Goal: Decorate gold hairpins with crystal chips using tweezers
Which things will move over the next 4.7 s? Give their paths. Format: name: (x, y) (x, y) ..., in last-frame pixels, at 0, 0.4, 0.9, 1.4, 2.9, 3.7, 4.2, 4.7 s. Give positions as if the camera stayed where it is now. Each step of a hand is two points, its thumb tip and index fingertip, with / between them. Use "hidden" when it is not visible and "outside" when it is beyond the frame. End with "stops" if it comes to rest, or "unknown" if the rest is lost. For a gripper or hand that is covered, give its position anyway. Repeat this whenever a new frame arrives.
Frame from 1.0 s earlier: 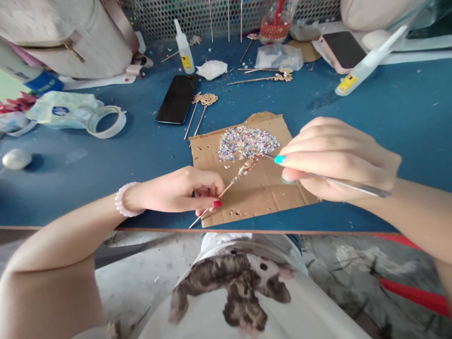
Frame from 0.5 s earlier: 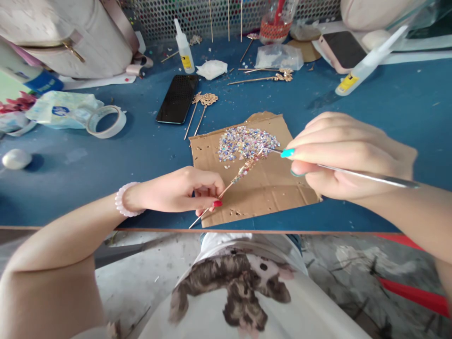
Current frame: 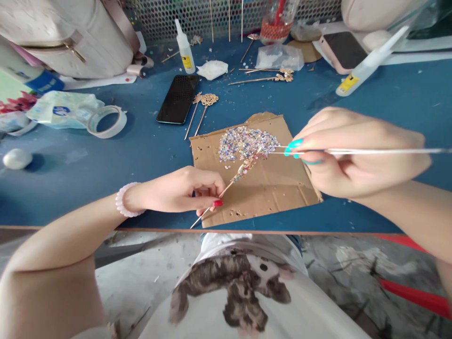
metal tweezers: (346, 152) (351, 116) (345, 111) (337, 109) (336, 106) (329, 98) (331, 99) (341, 97)
right hand: (285, 152)/(285, 153) (322, 119)/(301, 131) (342, 106)/(311, 122) (330, 112)/(311, 126) (331, 106)/(315, 123) (329, 94)/(313, 113) (330, 96)/(314, 115) (343, 88)/(315, 110)

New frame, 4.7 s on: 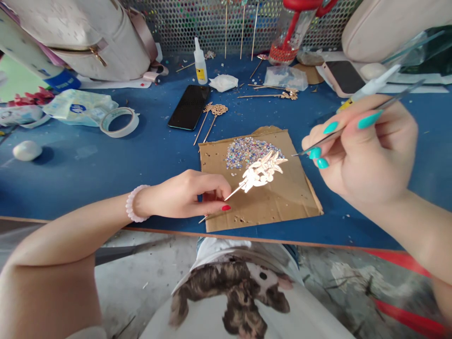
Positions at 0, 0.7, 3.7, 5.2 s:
metal tweezers: (350, 125) (355, 183) (350, 208) hidden
right hand: (352, 119)/(325, 133) (313, 183)/(303, 187) (297, 192)/(306, 194) unknown

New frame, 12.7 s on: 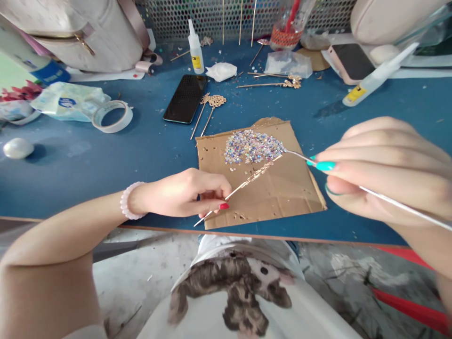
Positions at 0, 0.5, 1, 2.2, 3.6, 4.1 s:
gold hairpin with ornate head: (245, 183) (243, 180) (245, 186) (245, 195) (239, 182) (224, 168)
metal tweezers: (360, 187) (362, 169) hidden (400, 113) (367, 125) (289, 166)
left hand: (223, 203)/(220, 208) (223, 200)/(221, 209) (222, 206)/(224, 211) (220, 212)/(227, 216) (223, 205)/(225, 211) (225, 201)/(221, 205)
right hand: (311, 180)/(322, 190) (316, 168)/(318, 163) unknown

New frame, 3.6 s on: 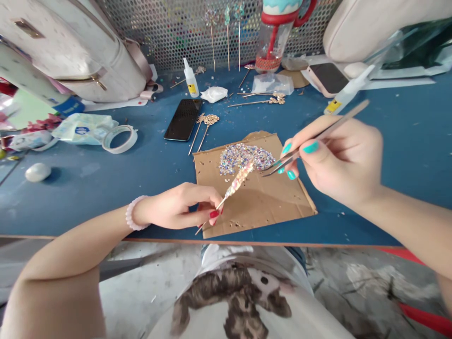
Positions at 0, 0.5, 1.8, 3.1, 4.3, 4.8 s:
gold hairpin with ornate head: (230, 192) (215, 180) (220, 186) (226, 188) stops
metal tweezers: (311, 144) (268, 176) (283, 170) (281, 192) (301, 213) (327, 193)
right hand: (297, 148)/(290, 153) (249, 185)/(253, 188) (259, 176)/(258, 177) (262, 193)/(259, 197) (265, 209)/(267, 214) (281, 191)/(279, 196)

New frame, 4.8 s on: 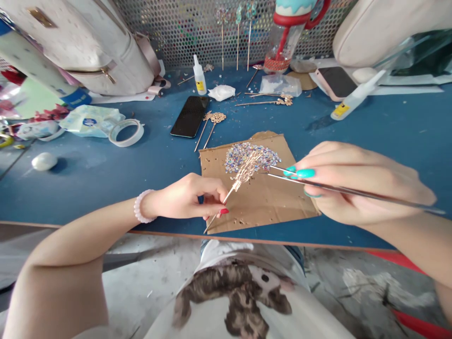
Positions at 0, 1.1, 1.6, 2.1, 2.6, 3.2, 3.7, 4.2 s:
metal tweezers: (343, 189) (336, 181) (343, 179) (348, 162) (349, 136) (331, 132) stops
right hand: (293, 188)/(293, 191) (295, 176)/(293, 177) (295, 174)/(299, 163) (300, 166)/(301, 157) (330, 143)/(314, 135) (316, 139)/(307, 137) (312, 139)/(303, 143) (319, 138)/(307, 142)

